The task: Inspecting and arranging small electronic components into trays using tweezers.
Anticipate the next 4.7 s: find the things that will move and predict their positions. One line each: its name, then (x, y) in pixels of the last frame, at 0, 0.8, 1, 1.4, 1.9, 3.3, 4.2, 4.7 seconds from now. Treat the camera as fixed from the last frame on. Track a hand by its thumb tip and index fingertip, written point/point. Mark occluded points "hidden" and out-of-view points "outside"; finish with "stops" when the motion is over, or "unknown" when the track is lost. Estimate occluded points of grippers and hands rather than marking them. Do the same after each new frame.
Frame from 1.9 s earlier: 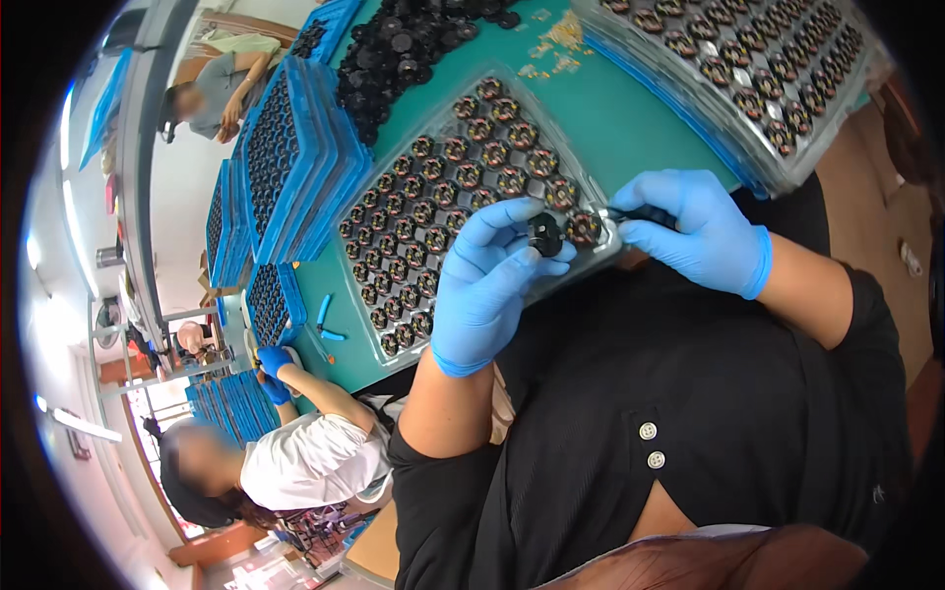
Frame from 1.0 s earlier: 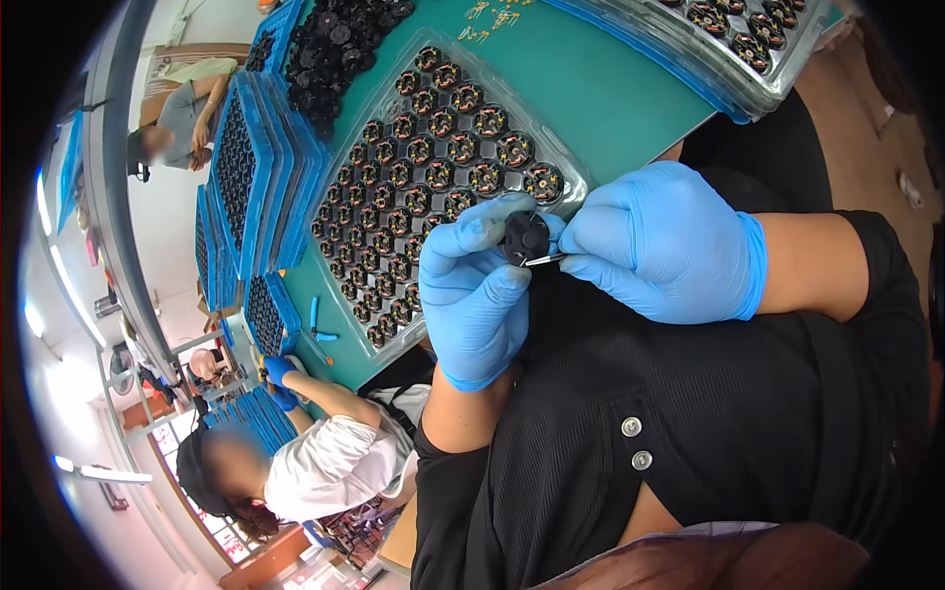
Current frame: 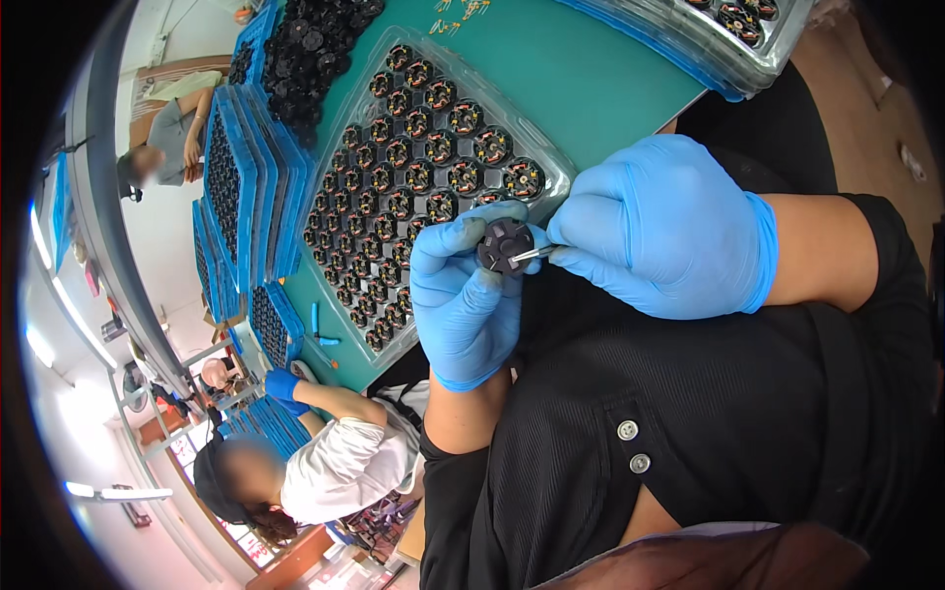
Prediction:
black metal tweezers: (540, 252) (548, 227) (549, 237) (553, 248) (555, 253) (579, 107) (588, 103) (591, 104)
round black electronic component: (506, 245) (502, 259) (503, 261) (507, 266) (510, 271) (348, 134) stops
left hand: (492, 288)/(466, 228) (468, 294)/(470, 219) (469, 294)/(471, 222) (474, 294)/(477, 226) (475, 300)/(481, 227) (383, 120)/(355, 107) (366, 131)/(356, 118) (362, 130)/(352, 110)
right hand: (575, 260)/(582, 239) (576, 240)/(579, 222) (580, 245)/(580, 226) (595, 250)/(588, 231) (595, 256)/(589, 235) (581, 124)/(567, 102) (586, 127)/(573, 101) (588, 125)/(575, 102)

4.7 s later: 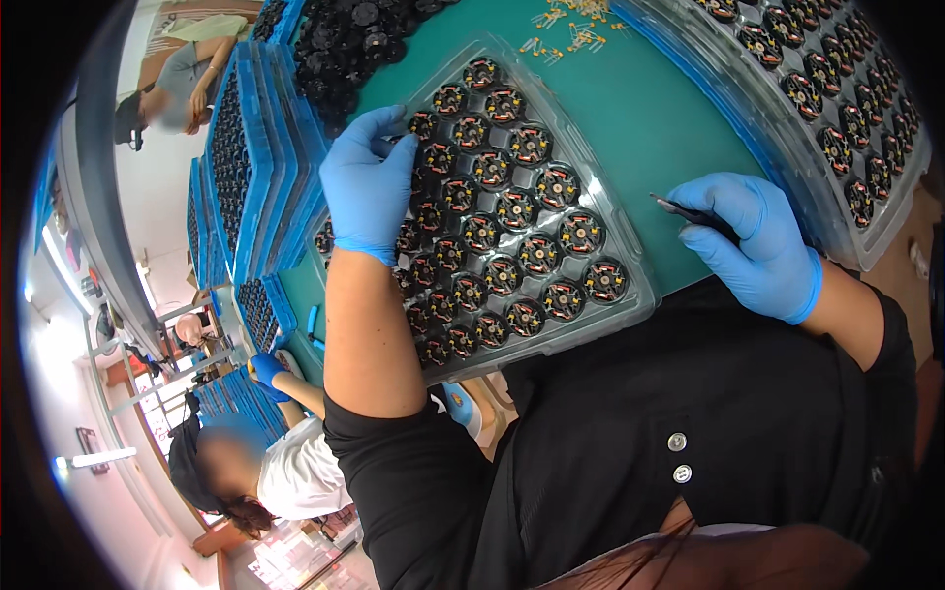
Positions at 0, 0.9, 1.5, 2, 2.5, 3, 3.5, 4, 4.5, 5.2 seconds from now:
black metal tweezers: (697, 217) (694, 218) (636, 237) (601, 221) (601, 217) (641, 198) (659, 171) (706, 128) (424, 171) (282, 306)
round black electronic component: (557, 186) (557, 186) (557, 186) (557, 186) (557, 186) (557, 186) (556, 182) (313, 291) (282, 308) (284, 312)
left hand: (410, 140)/(401, 112) (536, 214)/(542, 165) (530, 221)/(535, 177) (542, 229)/(543, 215) (549, 228)/(554, 210) (548, 256)/(550, 217) (560, 251)/(558, 208) (327, 304)/(303, 289) (284, 313)/(278, 302) (286, 320)/(275, 305)
right hand: (688, 239)/(681, 208) (678, 245)/(673, 205) (679, 244)/(660, 214) (668, 235)/(638, 204) (666, 238)/(636, 207) (670, 217)/(650, 181) (654, 188)/(649, 149) (705, 150)/(691, 120) (438, 195)/(406, 158) (285, 302)/(281, 296)

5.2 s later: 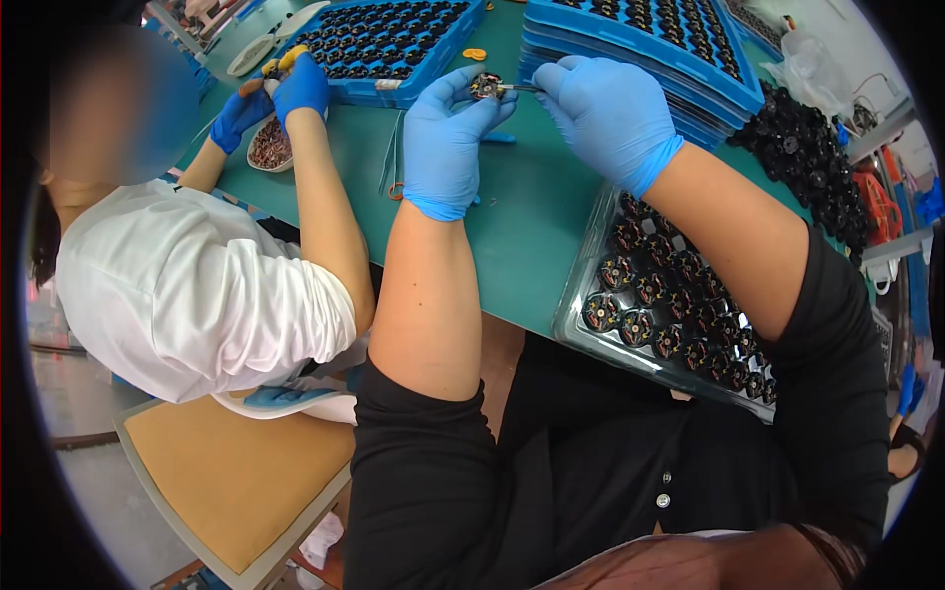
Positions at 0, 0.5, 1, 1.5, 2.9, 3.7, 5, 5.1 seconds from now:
black metal tweezers: (527, 88) (527, 87) (530, 89) (530, 90) (717, 163) (794, 394) stops
round black electronic component: (487, 87) (496, 90) (500, 94) (502, 95) (631, 150) (786, 397) (794, 391) (794, 389)
left hand: (491, 97)/(481, 68) (497, 102)/(489, 73) (504, 104)/(493, 75) (505, 105)/(497, 78) (628, 174)/(633, 123) (760, 415)/(794, 373) (777, 409)/(799, 355) (777, 408)/(798, 353)
right hand: (546, 95)/(553, 87) (547, 89)/(546, 80) (550, 86)/(552, 80) (552, 93)/(551, 84) (721, 173)/(723, 156) (789, 414)/(803, 404) stops

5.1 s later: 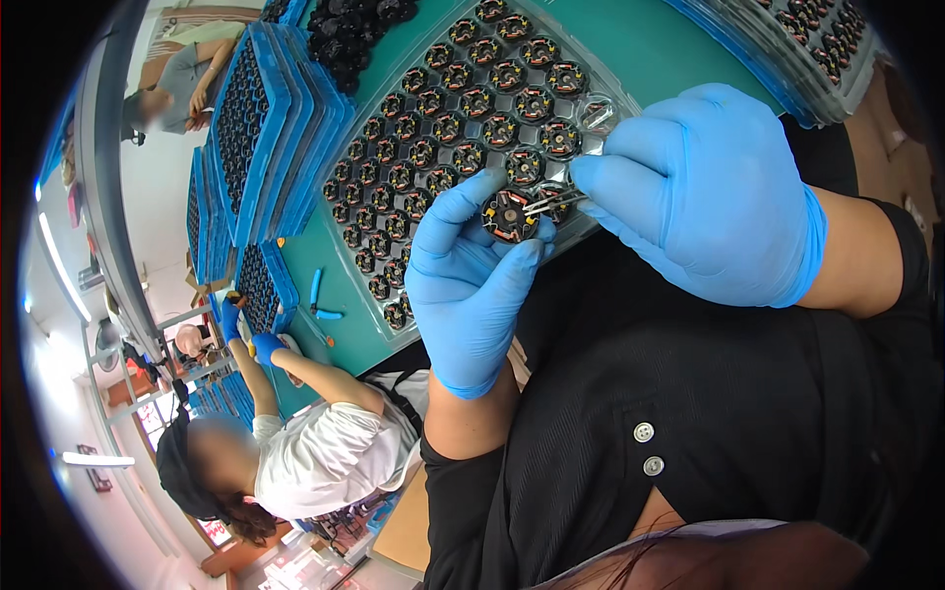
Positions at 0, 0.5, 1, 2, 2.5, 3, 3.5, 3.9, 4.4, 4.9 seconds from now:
black metal tweezers: (558, 201) (560, 232) (562, 227) (564, 234) (567, 236) (571, 235) (572, 234) (569, 238) (569, 237) (575, 197)
round black electronic component: (511, 215) (518, 220) (521, 220) (523, 220) (525, 221) (531, 222) (535, 222) (537, 223) (533, 223) (530, 221)
left hand: (536, 246)/(483, 170) (542, 253)/(489, 175) (545, 254)/(495, 179) (546, 251)/(494, 182) (551, 251)/(499, 182) (554, 253)/(506, 184) unknown
right hand: (623, 200)/(600, 171) (619, 230)/(595, 202) (625, 222)/(605, 197) (621, 230)/(601, 206) (626, 235)/(607, 210) (626, 229)/(607, 205) (628, 226)/(613, 204) (638, 231)/(610, 207) (637, 227)/(610, 207) (635, 193)/(614, 167)

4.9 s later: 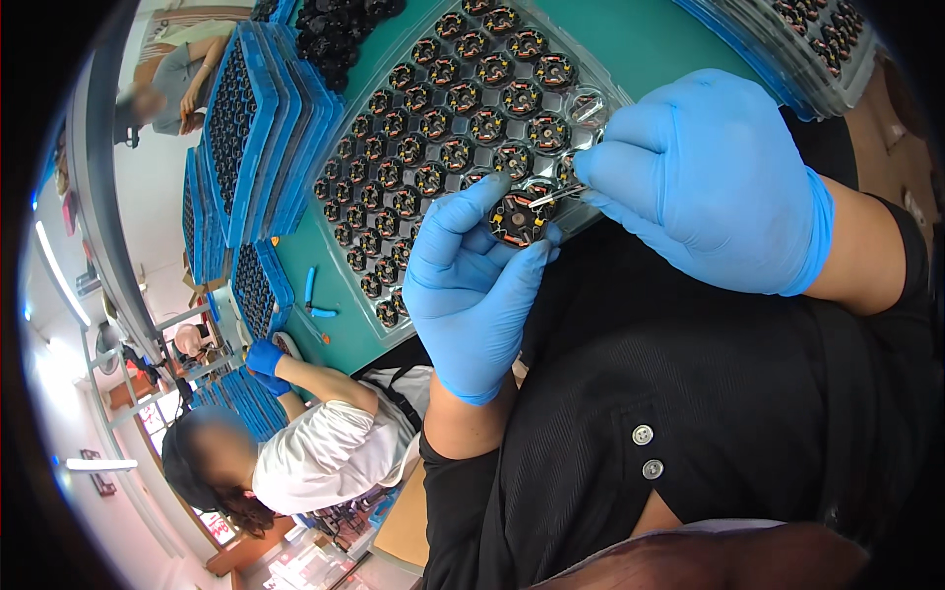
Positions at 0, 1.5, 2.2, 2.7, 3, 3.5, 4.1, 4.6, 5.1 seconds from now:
black metal tweezers: (564, 193) (605, 135) (677, 83) (740, 203) hidden hidden hidden hidden hidden
round black electronic component: (518, 218) (570, 172) (549, 76) stops
stack of clear component trays: (803, 27) (803, 27) (803, 27) (803, 27) (803, 27) hidden outside outside outside
left hand: (542, 251)/(492, 183) (588, 201)/(565, 140) (578, 141)/(562, 93) (570, 108)/(553, 70) (721, 43)/(682, 27) outside outside outside outside
right hand: (627, 188)/(604, 162) (617, 167)/(636, 155) (671, 100)/(655, 81) (761, 228)/(737, 204) unknown

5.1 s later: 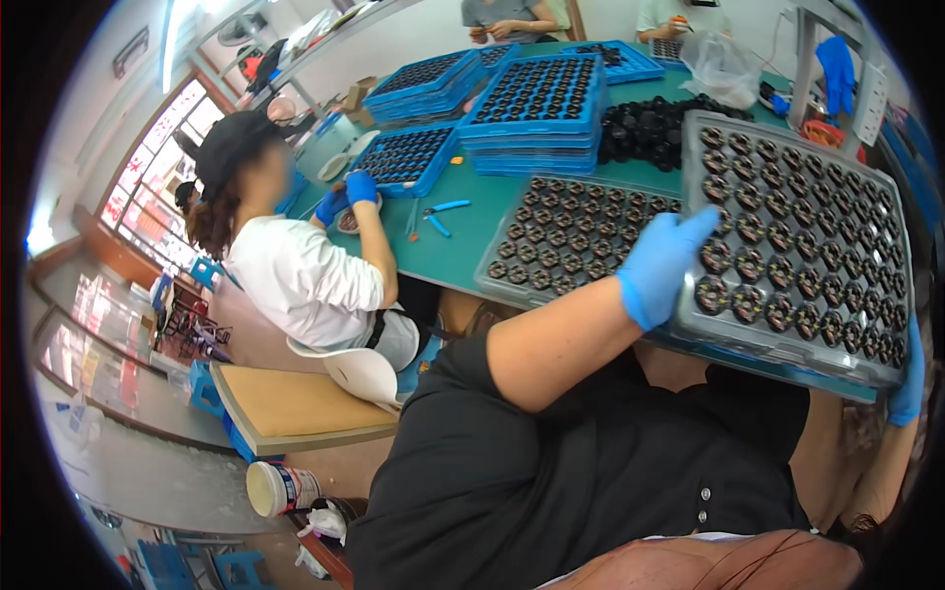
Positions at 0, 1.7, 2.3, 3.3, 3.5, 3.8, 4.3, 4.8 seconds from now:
black metal tweezers: hidden hidden hidden hidden hidden (679, 113) (741, 289) (744, 285)
stack of clear component trays: (797, 243) (475, 239) (453, 211) (529, 91) (529, 91) (542, 82) stops
right hand: (912, 332)/(902, 309) (582, 179)/(575, 195) (578, 144)/(565, 164) (604, 64)/(609, 76) (611, 61)/(605, 66) (682, 127)/(683, 135) (737, 290)/(730, 279) (742, 291)/(731, 278)

